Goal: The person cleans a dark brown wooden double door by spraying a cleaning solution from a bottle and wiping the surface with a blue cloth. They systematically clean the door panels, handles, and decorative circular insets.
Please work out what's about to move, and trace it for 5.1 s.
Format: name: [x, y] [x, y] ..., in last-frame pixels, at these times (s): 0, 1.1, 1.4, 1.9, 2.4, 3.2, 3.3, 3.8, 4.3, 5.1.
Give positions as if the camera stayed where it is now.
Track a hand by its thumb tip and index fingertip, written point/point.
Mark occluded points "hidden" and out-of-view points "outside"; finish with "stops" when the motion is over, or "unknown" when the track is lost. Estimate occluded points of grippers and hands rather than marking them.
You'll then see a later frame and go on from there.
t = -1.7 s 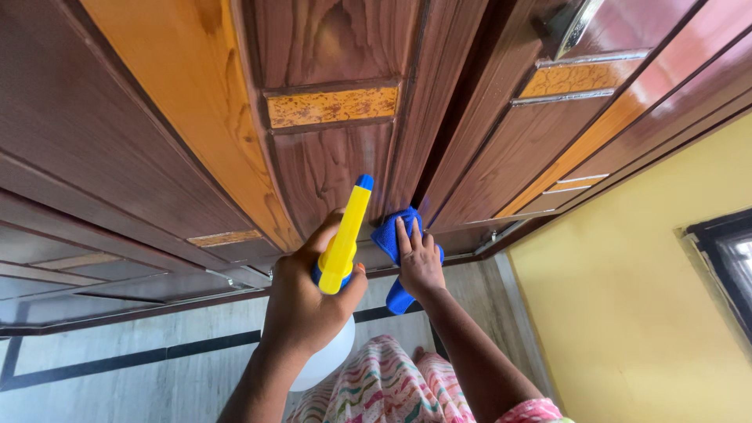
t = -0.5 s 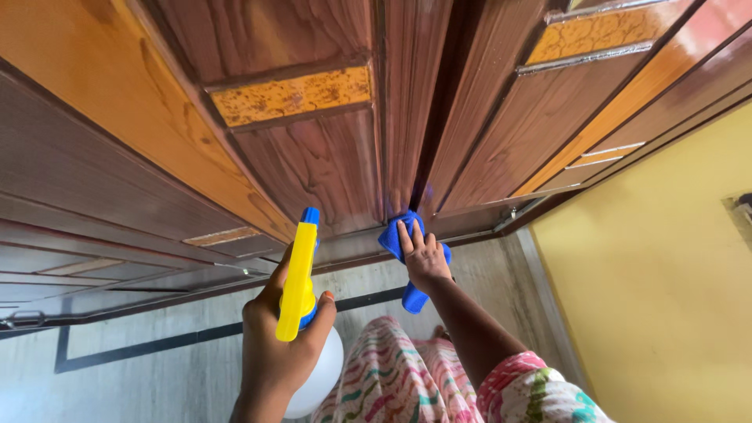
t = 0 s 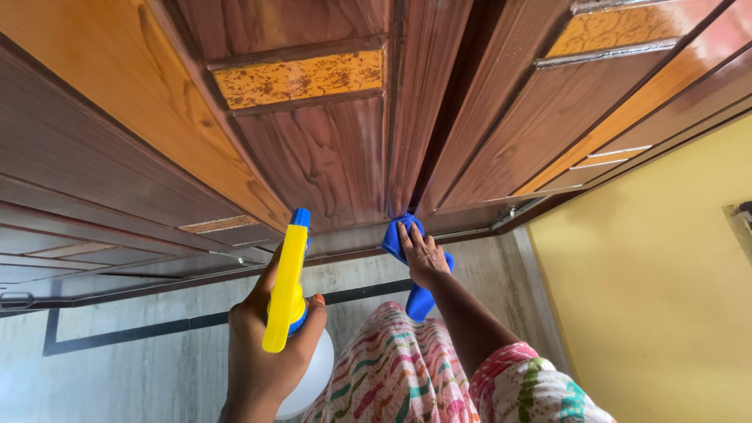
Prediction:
spray bottle with yellow and blue nozzle: [290, 335] [309, 334] [318, 341] [330, 361] [372, 387] [507, 378] [514, 371] [530, 303] [568, 202] hidden
blue cloth: [415, 258] [450, 278] [468, 270] [491, 267] [534, 241] [638, 265] [646, 256] [714, 226] outside hidden
left hand: [318, 303]/[291, 241] [341, 303]/[331, 234] [354, 305]/[352, 239] [379, 328]/[381, 240] [439, 340]/[443, 239] [566, 359]/[545, 305] [567, 349]/[543, 307] [578, 313]/[544, 221] [648, 225]/[598, 126] unknown
right hand: [418, 264]/[400, 222] [454, 290]/[465, 238] [468, 283]/[498, 232] [493, 281]/[546, 230] [533, 255]/[615, 191] [631, 270]/outside [637, 265]/outside [708, 233]/outside outside unknown

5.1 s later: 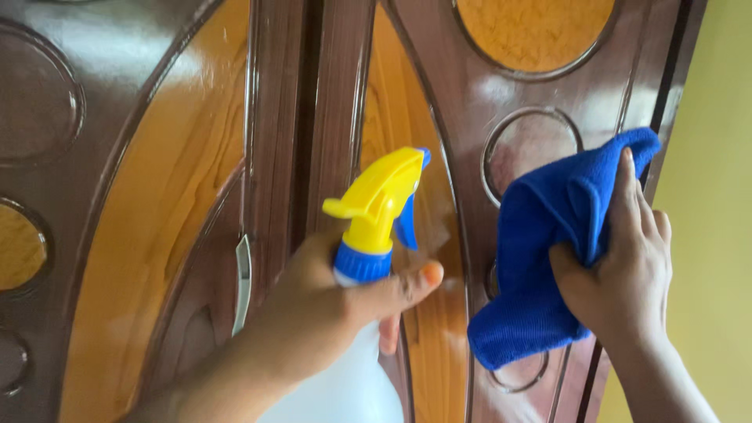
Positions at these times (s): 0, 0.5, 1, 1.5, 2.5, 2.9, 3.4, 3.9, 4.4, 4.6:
spray bottle with yellow and blue nozzle: [356, 323] [379, 188] [416, 79] [413, 27] outside outside outside outside outside outside
blue cloth: [552, 241] [519, 165] [503, 138] [503, 136] outside outside outside outside outside outside
left hand: [429, 276]/[404, 270] [471, 90]/[430, 115] outside outside outside outside outside outside outside outside
right hand: [565, 250]/[635, 155] [528, 142]/[577, 51] [511, 114]/[572, 31] [507, 114]/[566, 33] outside outside outside outside outside outside

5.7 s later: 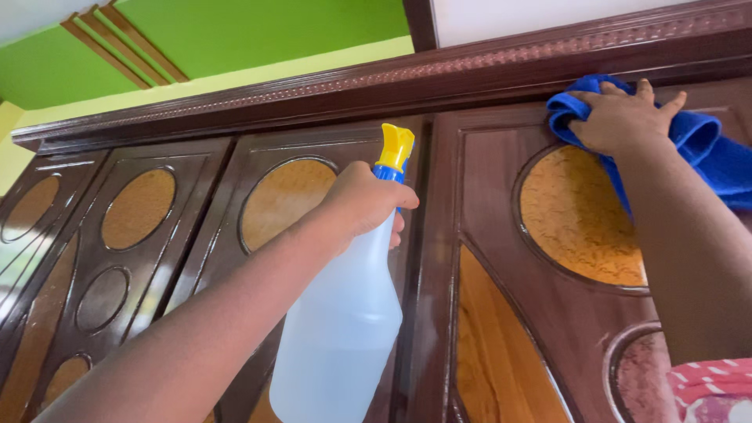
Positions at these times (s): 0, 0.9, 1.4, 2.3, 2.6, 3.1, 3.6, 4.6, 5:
spray bottle with yellow and blue nozzle: [351, 290] [372, 307] [374, 306] [351, 310] [339, 313] [332, 318] [357, 314] [380, 317] [389, 323]
blue cloth: [664, 143] [727, 148] [710, 154] [606, 167] [573, 170] [554, 171] [586, 173] [668, 175] [727, 181]
left hand: [413, 200]/[399, 205] [434, 218]/[420, 219] [435, 217]/[420, 219] [413, 222]/[398, 227] [404, 227]/[388, 229] [397, 232]/[382, 235] [419, 229]/[404, 235] [444, 235]/[429, 241] [453, 244]/[436, 247]
right hand: [569, 125]/[580, 92] [694, 114]/[721, 73] [655, 112]/[668, 86] [504, 147]/[508, 124] [472, 157]/[476, 128] [463, 176]/[449, 146] [497, 172]/[483, 140] [560, 168]/[559, 130] [615, 165]/[616, 128]

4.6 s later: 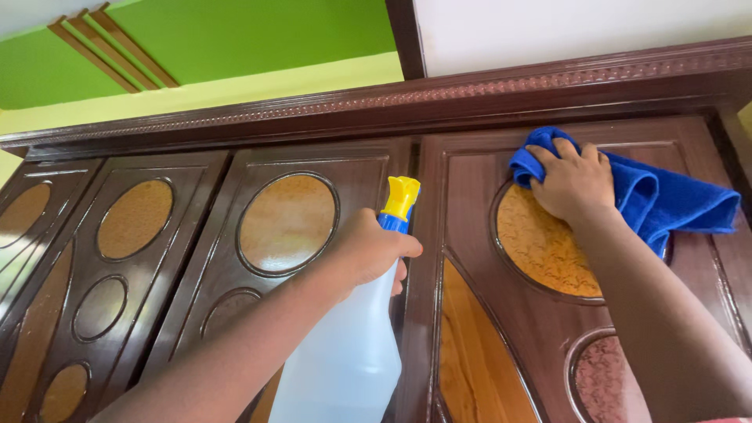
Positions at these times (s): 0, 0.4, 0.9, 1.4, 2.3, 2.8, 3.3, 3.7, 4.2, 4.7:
spray bottle with yellow and blue nozzle: [354, 329] [362, 334] [384, 351] [413, 370] [435, 409] outside outside outside outside outside
blue cloth: [629, 192] [680, 199] [730, 211] outside outside outside outside outside outside outside
left hand: [417, 249]/[402, 254] [425, 258]/[409, 260] [447, 273]/[433, 279] [476, 289]/[456, 295] [506, 324]/[485, 329] [514, 346]/[492, 346] [522, 368]/[499, 360] [530, 397]/[503, 395] outside outside
right hand: [532, 182]/[531, 145] [582, 180]/[583, 145] [649, 174]/[672, 139] [675, 192]/[681, 155] [696, 250]/[706, 209] [720, 282]/[729, 233] [751, 327]/outside outside outside outside

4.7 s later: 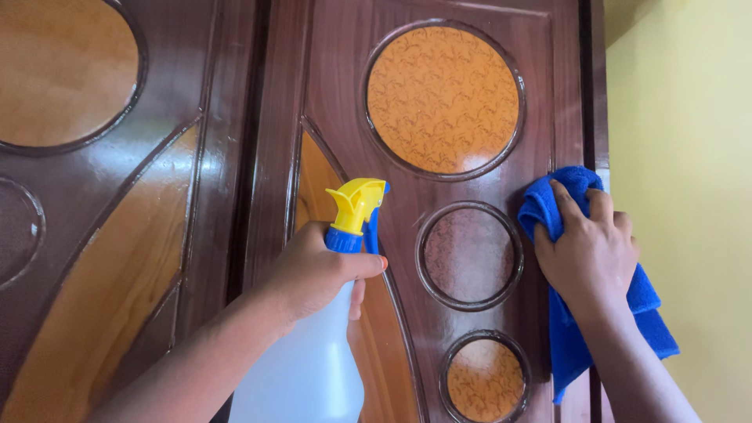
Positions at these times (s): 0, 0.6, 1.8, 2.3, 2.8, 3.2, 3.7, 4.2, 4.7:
spray bottle with yellow and blue nozzle: [315, 341] [329, 350] outside outside outside outside outside outside outside
blue cloth: [587, 276] [578, 308] [570, 401] [563, 420] outside outside outside outside outside
left hand: [383, 264]/[366, 268] [390, 284]/[372, 293] [386, 375]/[376, 367] [388, 409]/[376, 400] outside/[367, 409] outside outside outside outside
right hand: [539, 228]/[555, 182] [531, 268]/[544, 219] [529, 369]/[534, 314] [530, 391]/[535, 337] [529, 414]/[536, 359] outside/[540, 388] outside/[534, 416] outside outside

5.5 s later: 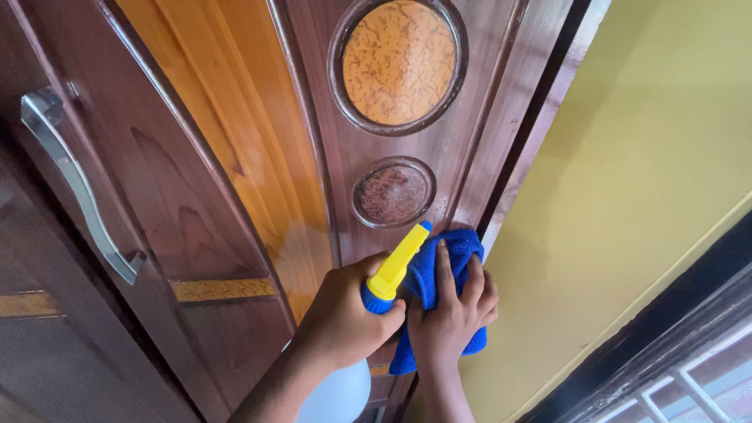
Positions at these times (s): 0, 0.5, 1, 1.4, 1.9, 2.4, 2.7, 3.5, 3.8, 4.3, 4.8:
spray bottle with yellow and blue nozzle: [353, 341] [349, 343] [322, 342] [312, 341] [303, 341] [293, 350] [289, 361] [288, 378] [289, 377] [291, 384] [289, 401]
blue cloth: [441, 294] [460, 272] [472, 210] [482, 194] [458, 224] [446, 258] [441, 278] [430, 313] [423, 329] [425, 343] [423, 349]
left hand: [404, 301]/[405, 260] [395, 303]/[396, 252] [376, 302]/[373, 273] [360, 309]/[359, 275] [349, 313]/[347, 285] [344, 319]/[348, 280] [341, 327]/[344, 289] [341, 345]/[346, 295] [340, 345]/[346, 296] [341, 353]/[343, 301] [338, 368]/[341, 313]
right hand: [418, 297]/[441, 247] [424, 274]/[445, 221] [434, 199]/[468, 140] [450, 177]/[489, 120] [430, 213]/[464, 165] [423, 251]/[458, 210] [417, 266]/[452, 231] [404, 309]/[438, 276] [399, 325]/[433, 294] [398, 349]/[429, 317] [413, 355]/[443, 317]

